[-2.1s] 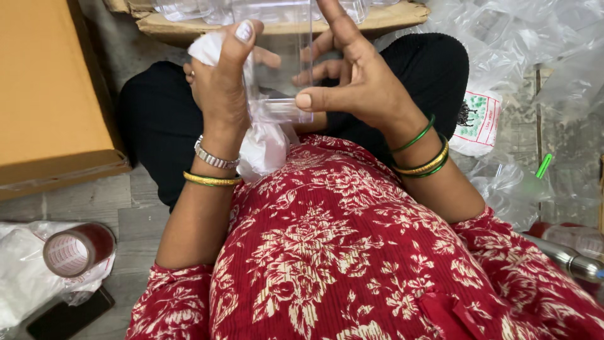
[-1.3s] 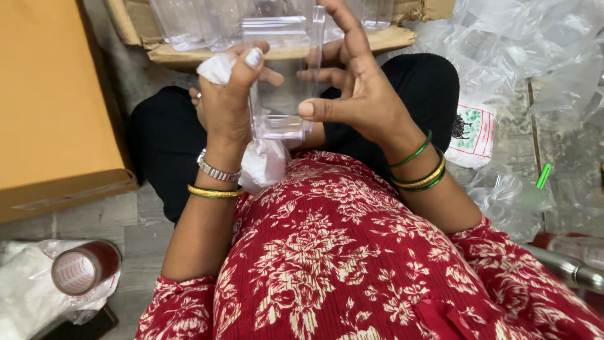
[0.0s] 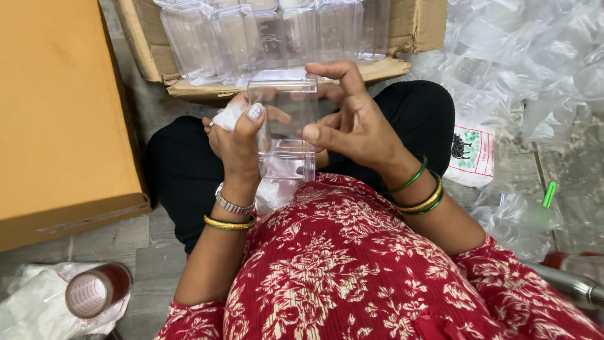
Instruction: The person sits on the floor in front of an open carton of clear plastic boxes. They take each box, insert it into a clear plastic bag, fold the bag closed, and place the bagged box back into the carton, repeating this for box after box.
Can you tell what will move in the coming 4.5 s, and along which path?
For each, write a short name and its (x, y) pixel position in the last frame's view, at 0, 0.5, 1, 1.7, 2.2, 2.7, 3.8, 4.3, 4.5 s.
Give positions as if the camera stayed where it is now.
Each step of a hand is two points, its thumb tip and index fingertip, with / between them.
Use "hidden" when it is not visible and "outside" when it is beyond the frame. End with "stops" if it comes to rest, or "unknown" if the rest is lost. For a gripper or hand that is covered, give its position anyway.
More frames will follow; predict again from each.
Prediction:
bunch of white plastic bags: (264, 179) (265, 180) (265, 179) (248, 153) (260, 162) (275, 160) (277, 131) (286, 122) (279, 143)
clear plastic box: (284, 125) (283, 125) (278, 133) (311, 50) (318, 50) (336, 63) stops
clear plastic bag: hidden hidden hidden hidden hidden (298, 125) (300, 97) (263, 49) (275, 60)
clear plastic box: hidden hidden hidden (281, 40) (281, 40) (281, 40) (281, 40) (281, 40) (295, 41)
left hand: (253, 107)/(268, 92) (256, 110)/(265, 93) (254, 124)/(262, 98) (246, 113)/(209, 84) (250, 123)/(242, 109) (280, 117)/(266, 99) (275, 61)/(271, 63) (263, 65)/(257, 36) (272, 92)/(257, 59)
right hand: (307, 136)/(312, 66) (304, 139)/(310, 72) (300, 159)/(307, 86) (284, 81)/(319, 17) (305, 70)/(329, 11) (309, 113)/(307, 106) (340, 37)/(347, 28) (310, 12)/(299, 1) (326, 22)/outside

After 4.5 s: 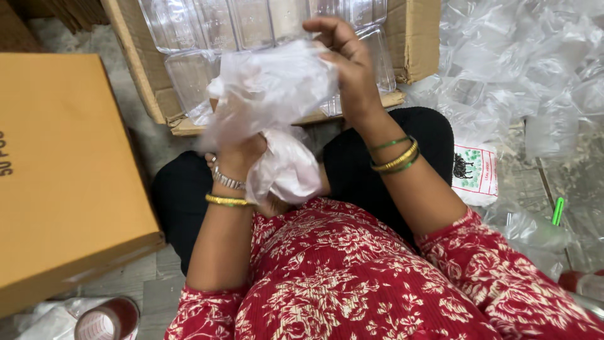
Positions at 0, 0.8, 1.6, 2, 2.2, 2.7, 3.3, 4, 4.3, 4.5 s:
bunch of white plastic bags: (281, 162) (300, 155) (306, 176) (304, 180) (303, 181) (300, 178) (292, 162) (303, 179) (301, 178) (306, 168)
clear plastic box: (330, 89) (330, 89) (330, 89) (330, 89) (330, 89) (330, 89) (330, 89) (335, 137) (341, 165) (383, 139)
clear plastic bag: (274, 87) (466, 116) hidden hidden hidden hidden hidden hidden hidden hidden
clear plastic box: (288, 80) (459, 116) hidden hidden hidden hidden hidden hidden hidden hidden
clear plastic bag: hidden hidden (318, 171) (324, 172) (325, 172) (334, 155) (335, 141) (337, 148) (344, 169) (381, 142)
left hand: (273, 114)/(257, 86) (301, 125)/(294, 100) (305, 123)/(303, 114) (314, 136)/(304, 130) (312, 135)/(307, 130) (312, 118)/(308, 122) (316, 112)/(308, 102) (313, 114)/(319, 118) (306, 109)/(305, 114) (313, 126)/(300, 107)
right hand: (319, 51)/(305, 22) (527, 113)/(530, 113) (325, 142)/(330, 130) (345, 126)/(349, 121) (350, 125)/(346, 126) (382, 96)/(385, 92) (359, 100)/(353, 75) (359, 106)/(341, 86) (357, 126)/(346, 115) (430, 111)/(419, 108)

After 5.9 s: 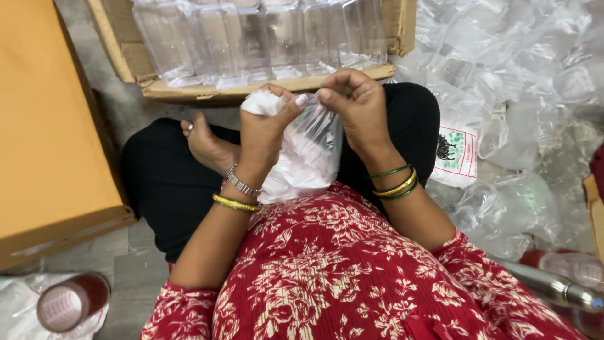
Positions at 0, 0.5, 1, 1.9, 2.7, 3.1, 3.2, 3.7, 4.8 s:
bunch of white plastic bags: (293, 156) (313, 153) (324, 120) (313, 145) (293, 149) (298, 146) (298, 149) (254, 156) (204, 112)
clear plastic bag: (313, 140) (341, 153) (351, 58) (378, 113) (517, 122) hidden hidden hidden hidden
clear plastic box: (363, 33) (363, 33) (363, 33) (350, 89) (517, 122) hidden hidden hidden hidden
clear plastic bag: hidden hidden hidden hidden hidden hidden hidden (267, 125) (221, 38)
left hand: (299, 103)/(289, 101) (313, 81)/(316, 88) (323, 42)/(323, 50) (318, 62)/(325, 70) (295, 103)/(290, 99) (279, 85)/(284, 87) (277, 85)/(282, 82) (234, 95)/(229, 96) (199, 39)/(184, 20)
right hand: (324, 92)/(326, 86) (373, 71)/(360, 79) (378, 22)/outside (356, 80)/(349, 51) (542, 131)/(536, 131) (381, 96)/(383, 96) (319, 105)/(323, 101) (282, 80)/(281, 90) (246, 29)/(230, 5)

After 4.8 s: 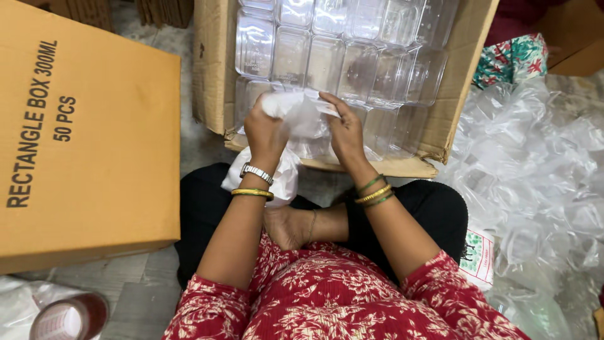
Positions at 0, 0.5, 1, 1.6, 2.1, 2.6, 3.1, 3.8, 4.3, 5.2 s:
bunch of white plastic bags: (269, 170) (295, 205) (302, 221) (308, 230) (314, 217) (318, 225) (306, 227) (299, 225) (252, 160) (318, 202)
clear plastic bag: (304, 115) (319, 161) (342, 228) (333, 233) (507, 210) hidden hidden hidden hidden hidden
clear plastic box: (310, 130) (318, 149) (345, 221) (337, 231) (507, 209) hidden hidden hidden hidden hidden
clear plastic bag: hidden hidden hidden hidden hidden hidden (319, 205) (313, 214) (289, 139) (361, 179)
clear plastic box: hidden hidden hidden hidden (266, 126) (266, 126) (266, 126) (266, 126) (298, 141) (354, 166)
left hand: (286, 112)/(279, 96) (302, 141)/(305, 137) (317, 167)/(308, 164) (321, 183)/(321, 180) (316, 189)/(313, 170) (331, 185)/(318, 180) (302, 178)/(293, 168) (285, 171)/(289, 168) (260, 106)/(251, 101) (325, 126)/(321, 134)
right hand: (326, 113)/(320, 94) (348, 142)/(333, 118) (402, 173)/(393, 177) (333, 242)/(346, 208) (540, 227)/(525, 218) (477, 205)/(504, 205) (339, 176)/(338, 171) (321, 150)/(317, 142) (309, 110)/(311, 83) (366, 149)/(355, 132)

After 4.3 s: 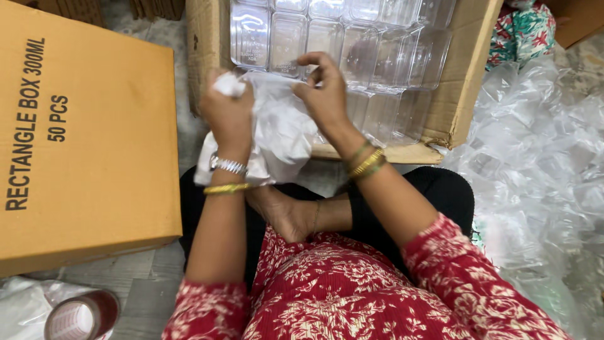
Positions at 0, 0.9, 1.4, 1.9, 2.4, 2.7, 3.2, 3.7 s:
bunch of white plastic bags: (241, 146) (310, 186) (280, 169) (282, 179) (287, 182) (290, 176) (193, 54) (239, 70)
clear plastic bag: (278, 123) (353, 160) (507, 176) hidden hidden hidden hidden hidden
clear plastic box: (286, 123) (346, 147) (510, 176) hidden hidden hidden hidden hidden
clear plastic box: hidden hidden hidden hidden (390, 16) (380, 66) (372, 125) (360, 124)
left hand: (246, 88)/(236, 84) (314, 106)/(310, 115) (274, 113)/(270, 92) (283, 120)/(280, 112) (293, 118)/(287, 114) (291, 113)/(284, 105) outside outside
right hand: (297, 91)/(297, 62) (357, 127)/(344, 111) (576, 188)/(573, 183) (490, 89)/(500, 75) (376, 29)/outside (372, 99)/(394, 38) (362, 123)/(394, 94) (357, 121)/(386, 93)

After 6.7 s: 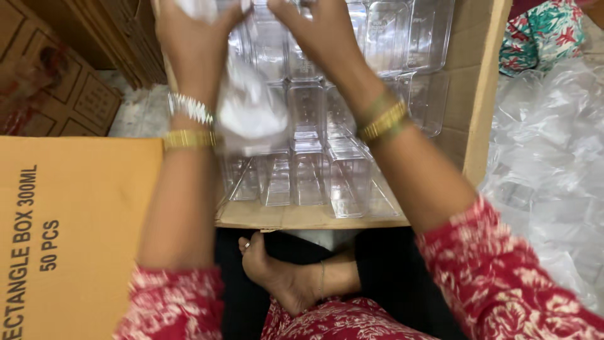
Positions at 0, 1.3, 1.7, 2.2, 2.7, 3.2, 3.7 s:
bunch of white plastic bags: hidden (317, 275) (329, 298) (322, 288) (324, 296) (330, 284) (319, 236)
clear plastic bag: hidden hidden (342, 297) (343, 273) (347, 298) (359, 239) (332, 211)

